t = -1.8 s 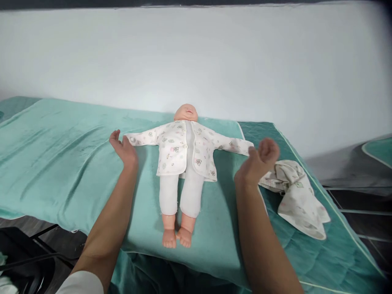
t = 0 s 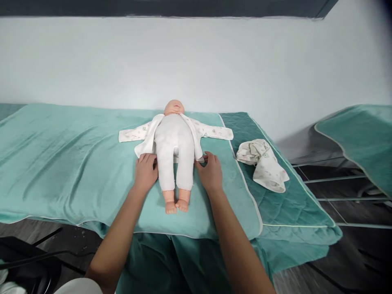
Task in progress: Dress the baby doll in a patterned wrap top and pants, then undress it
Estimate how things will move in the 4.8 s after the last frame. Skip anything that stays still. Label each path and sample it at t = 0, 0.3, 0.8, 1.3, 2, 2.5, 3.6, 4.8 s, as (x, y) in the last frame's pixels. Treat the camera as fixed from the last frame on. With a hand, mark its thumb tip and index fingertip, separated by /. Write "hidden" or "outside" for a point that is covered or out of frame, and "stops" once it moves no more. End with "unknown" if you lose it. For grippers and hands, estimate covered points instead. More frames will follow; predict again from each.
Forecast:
patterned baby pants: (264, 163) (264, 163) (264, 163) (267, 160) (249, 191) (207, 208) (165, 235) (166, 196)
left hand: (156, 164)/(159, 161) (157, 165)/(158, 166) (155, 161)/(157, 161) (188, 214)/(192, 205) (188, 201)/(191, 190) (187, 166)/(185, 155) (182, 153)/(188, 153) (179, 163)/(182, 152)
right hand: (198, 160)/(203, 153) (206, 159)/(205, 154) (210, 163)/(211, 159) (249, 165)/(247, 158) (245, 150)/(268, 160) (223, 142)/(232, 135) (174, 193)/(176, 186) (173, 182)/(173, 179)

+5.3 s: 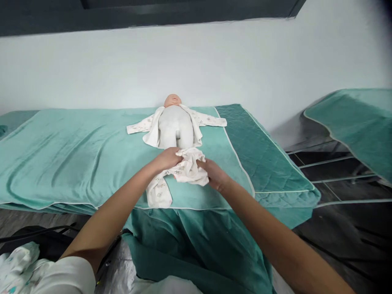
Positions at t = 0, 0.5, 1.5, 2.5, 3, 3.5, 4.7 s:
patterned baby pants: (181, 171) (185, 178) (192, 160) (189, 150) (190, 146) (190, 148) (179, 143)
left hand: (186, 158)/(186, 159) (188, 166)/(190, 168) (196, 163)/(197, 148) (184, 138)/(189, 129) (183, 134)/(187, 126) (190, 136)/(192, 127) (182, 127)/(182, 121)
right hand: (191, 159)/(189, 160) (195, 169)/(190, 163) (201, 143)/(201, 144) (203, 139)/(201, 135) (198, 142)/(199, 133) unknown

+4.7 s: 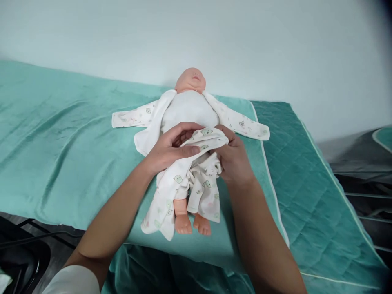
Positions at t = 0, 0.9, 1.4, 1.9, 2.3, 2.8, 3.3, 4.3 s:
patterned baby pants: (189, 173) (190, 176) (191, 174) (189, 176) (188, 174) (188, 182) (201, 174) (200, 173)
left hand: (203, 149)/(202, 130) (198, 151)/(187, 146) (196, 147)/(189, 145) (196, 142)/(193, 142) (197, 136)/(190, 140) (198, 140)/(188, 143) (205, 162)/(200, 150) (211, 185)/(211, 165)
right hand: (203, 140)/(206, 140) (200, 150)/(197, 146) (214, 142)/(209, 138) (207, 143)/(203, 138) (189, 183)/(190, 169) (181, 172)/(192, 173) (207, 139)/(201, 134) (203, 143)/(203, 142)

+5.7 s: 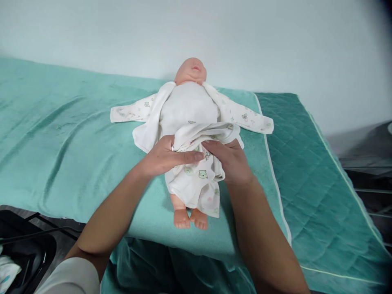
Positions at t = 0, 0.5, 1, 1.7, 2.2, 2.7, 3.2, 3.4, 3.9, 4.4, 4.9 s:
patterned baby pants: (198, 167) (194, 196) (196, 224) (189, 218) (189, 211) (182, 191) (189, 179) (191, 178) (191, 176) (191, 184) (192, 181)
left hand: (208, 158)/(204, 147) (188, 211)/(185, 209) (195, 258)/(185, 221) (164, 236)/(160, 212) (165, 213)/(167, 198) (150, 165)/(156, 160) (157, 150)/(162, 145) (160, 153)/(162, 146) (158, 153)/(158, 142) (169, 153)/(169, 149) (166, 145)/(162, 146)
right hand: (201, 140)/(194, 139) (195, 171)/(192, 171) (193, 183)/(185, 183) (185, 194)/(186, 186) (183, 193)/(191, 186) (186, 177)/(190, 178) (188, 163)/(190, 164) (204, 146)/(206, 157) (210, 129)/(208, 130) (193, 150)/(199, 155) (189, 159)/(206, 160)

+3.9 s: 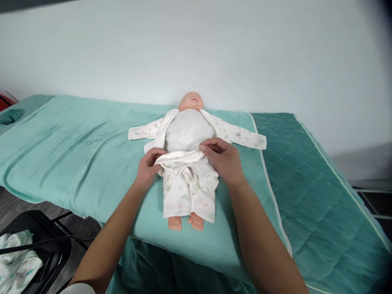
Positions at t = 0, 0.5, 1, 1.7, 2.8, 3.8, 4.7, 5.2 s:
patterned baby pants: (189, 182) (189, 189) (189, 185) (189, 173) (191, 174) (188, 172) stops
left hand: (163, 163)/(164, 154) (172, 163)/(172, 160) (170, 156)/(166, 158) (169, 125)/(166, 126) (177, 135)/(173, 137) (172, 134)/(176, 134) (176, 135)/(178, 132) (173, 139)/(177, 135)
right hand: (202, 145)/(203, 146) (190, 161)/(195, 165) (187, 168)/(200, 169) (213, 138)/(219, 151) (210, 133)/(214, 137) (201, 138)/(199, 132) (202, 144)/(200, 130) (204, 145)/(202, 142)

